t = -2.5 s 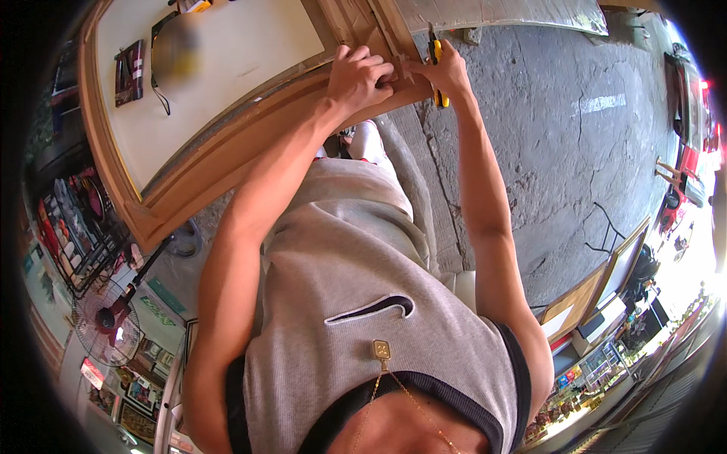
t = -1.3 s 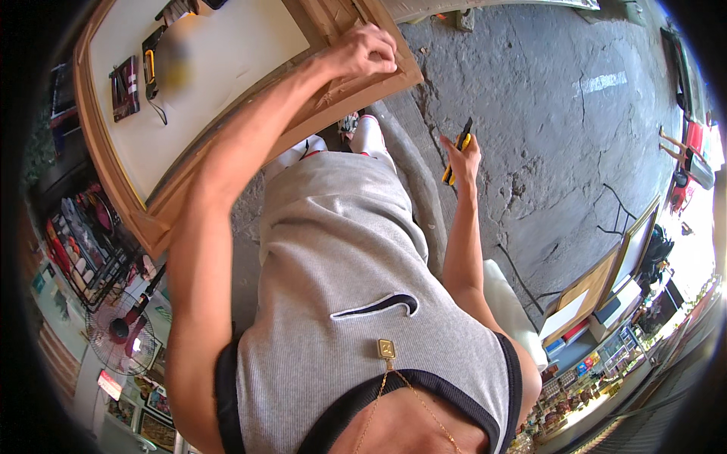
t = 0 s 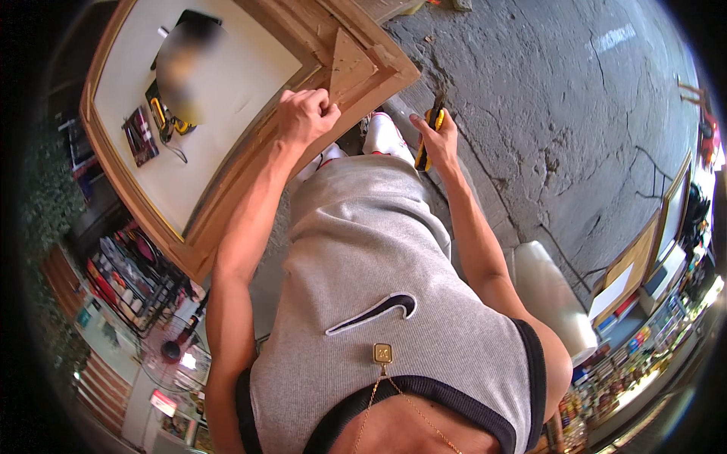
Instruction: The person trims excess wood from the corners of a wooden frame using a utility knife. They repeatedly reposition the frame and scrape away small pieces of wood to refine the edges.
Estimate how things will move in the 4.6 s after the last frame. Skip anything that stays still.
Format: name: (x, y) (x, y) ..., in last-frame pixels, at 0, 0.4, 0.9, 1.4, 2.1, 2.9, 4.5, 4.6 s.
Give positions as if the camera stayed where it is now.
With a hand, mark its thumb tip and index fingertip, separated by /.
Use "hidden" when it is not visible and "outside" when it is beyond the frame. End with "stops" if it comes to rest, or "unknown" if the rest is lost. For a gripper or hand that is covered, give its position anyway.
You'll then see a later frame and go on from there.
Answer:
yellow and black utility knife: (431, 134) (443, 146) (441, 149) (439, 141) (411, 83) (423, 83) (241, 257) (239, 259)
left hand: (333, 105)/(322, 109) (343, 91)/(344, 70) (371, 76)/(374, 69) (351, 53)/(353, 49) (313, 120)/(293, 97) (319, 117)/(299, 94) (218, 258)/(213, 253) (218, 258)/(213, 254)
right hand: (411, 116)/(427, 125) (427, 129)/(439, 139) (425, 129)/(433, 137) (424, 125)/(433, 131) (402, 72)/(411, 59) (412, 57)/(415, 59) (232, 254)/(235, 244) (230, 255)/(232, 245)

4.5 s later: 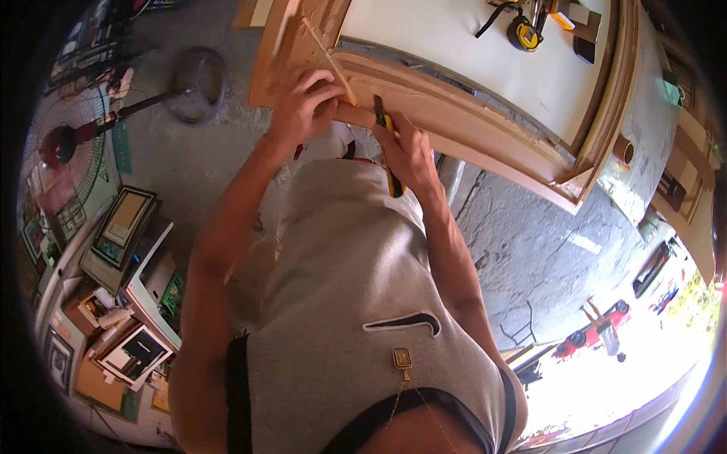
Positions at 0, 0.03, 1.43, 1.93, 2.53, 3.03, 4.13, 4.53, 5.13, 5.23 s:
yellow and black utility knife: (387, 148) (381, 145) (360, 143) (357, 153) (359, 140) (357, 141) (349, 144) (390, 99) (384, 97) (384, 97)
left hand: (334, 104)/(340, 94) (334, 104)/(339, 95) (340, 101)/(345, 91) (340, 100)/(344, 92) (341, 98)/(344, 91) (340, 98)/(343, 91) (341, 93)/(341, 88) stops
right hand: (383, 133)/(389, 126) (378, 130)/(384, 122) (350, 121)/(362, 125) (349, 130)/(360, 123) (353, 117)/(363, 118) (349, 119)/(360, 121) (342, 123)/(353, 125) (366, 92)/(386, 92) (352, 95)/(378, 84) (350, 95)/(378, 83)

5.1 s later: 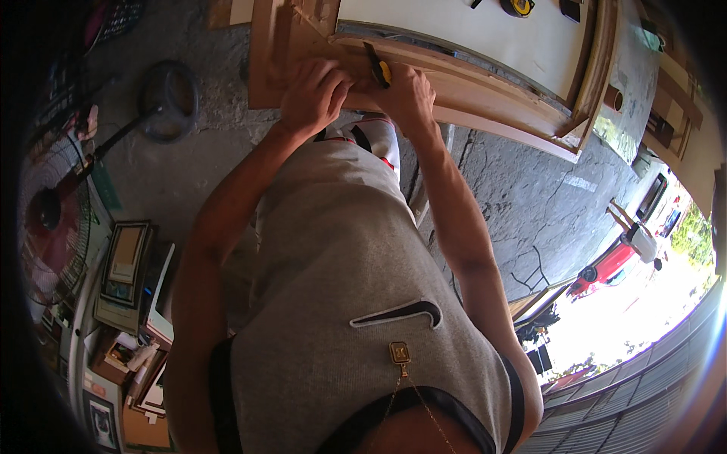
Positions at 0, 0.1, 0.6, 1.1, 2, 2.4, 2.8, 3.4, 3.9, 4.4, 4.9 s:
yellow and black utility knife: (389, 82) (389, 82) (394, 75) (393, 73) (396, 77) (389, 69) (387, 67) (384, 62) (426, 157) (475, 169) (496, 182)
left hand: (346, 84)/(345, 79) (346, 84)/(345, 80) (347, 87)/(350, 82) (345, 75)/(344, 74) (342, 73)/(340, 73) (297, 71)/(296, 72) (295, 78)/(282, 64) (295, 71)/(292, 61) (309, 73)/(312, 59) (341, 64)/(341, 64) (498, 102)/(497, 101)
right hand: (356, 85)/(379, 69) (355, 85)/(378, 68) (362, 84)/(385, 65) (362, 84)/(386, 61) (360, 86)/(389, 60) (348, 84)/(390, 66) (350, 81)/(386, 58) (354, 78)/(386, 67) (433, 137)/(427, 132) (478, 160)/(483, 146) (504, 175)/(505, 165)

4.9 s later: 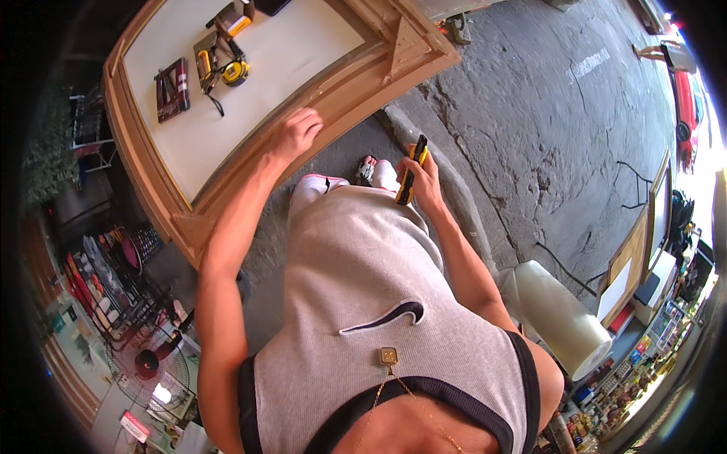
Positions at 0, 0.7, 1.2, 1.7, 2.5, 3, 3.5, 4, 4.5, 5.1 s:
yellow and black utility knife: (412, 170) (436, 169) (442, 133) (459, 113) (499, 84) (494, 74) (499, 79) (497, 72) (490, 69) (422, 102)
strip of brown tape: hidden hidden hidden hidden hidden hidden (396, 67) (386, 72) (365, 86) (394, 67)
left hand: (318, 125)/(316, 125) (392, 75)/(378, 73) (412, 66)/(418, 49) (418, 51)/(413, 41) (390, 36)/(388, 36) (411, 68)/(410, 64) (394, 73)/(392, 73) (393, 72)/(386, 79) (354, 93)/(355, 108) (419, 47)/(402, 57)
right hand: (407, 159)/(407, 147) (431, 158)/(434, 149) (430, 124)/(435, 121) (448, 111)/(452, 111) (489, 80)/(491, 85) (485, 71)/(490, 77) (489, 74)/(493, 79) (487, 69)/(489, 73) (483, 60)/(483, 66) (418, 107)/(422, 98)

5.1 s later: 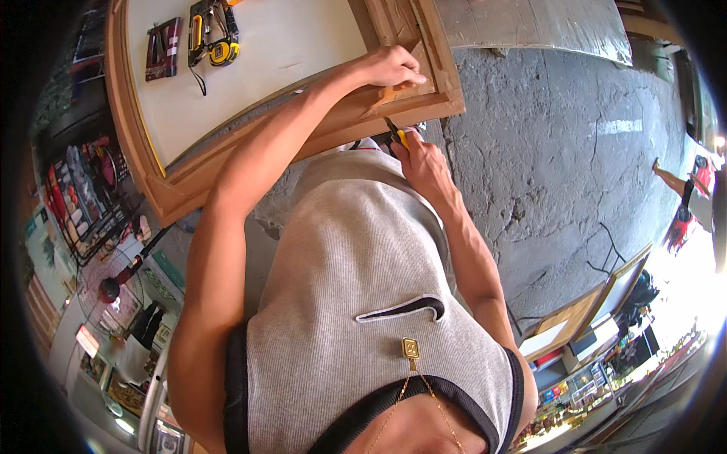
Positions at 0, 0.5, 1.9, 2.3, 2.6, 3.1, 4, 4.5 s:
yellow and black utility knife: (403, 141) (385, 125) (401, 140) (365, 150) (365, 148) (408, 175) stops
strip of brown tape: (389, 94) (407, 104) (403, 97) (389, 83) (365, 83) (324, 85) (326, 81) (328, 81)
left hand: (425, 81)/(402, 85) (445, 100)/(426, 97) (439, 78)/(421, 84) (405, 45)/(399, 59) (416, 21)/(404, 24) (378, 113)/(377, 109) (376, 115)/(382, 108) (380, 109)/(383, 106)
right hand: (396, 146)/(406, 135) (377, 131)/(392, 130) (391, 148)/(408, 147) (356, 155)/(369, 146) (357, 153)/(370, 144) (397, 175)/(413, 160) (396, 180)/(412, 166) (395, 179)/(410, 165)

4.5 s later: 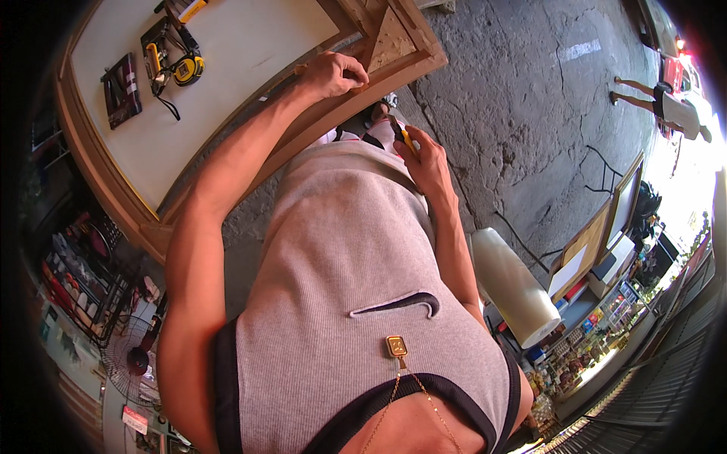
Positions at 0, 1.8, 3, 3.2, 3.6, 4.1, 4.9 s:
yellow and black utility knife: (409, 142) (433, 132) outside stops
left hand: (361, 82)/(362, 79) (353, 80)/(325, 62) (375, 40)/(377, 26) (516, 49)/(509, 31) (546, 51)/(539, 18) (436, 6)/outside (352, 24)/(323, 15)
right hand: (398, 145)/(407, 128) (428, 116)/(424, 121) (452, 7)/(404, 5) (513, 5)/outside (546, 14)/outside (468, 38)/(463, 34) (464, 9)/(473, 13)

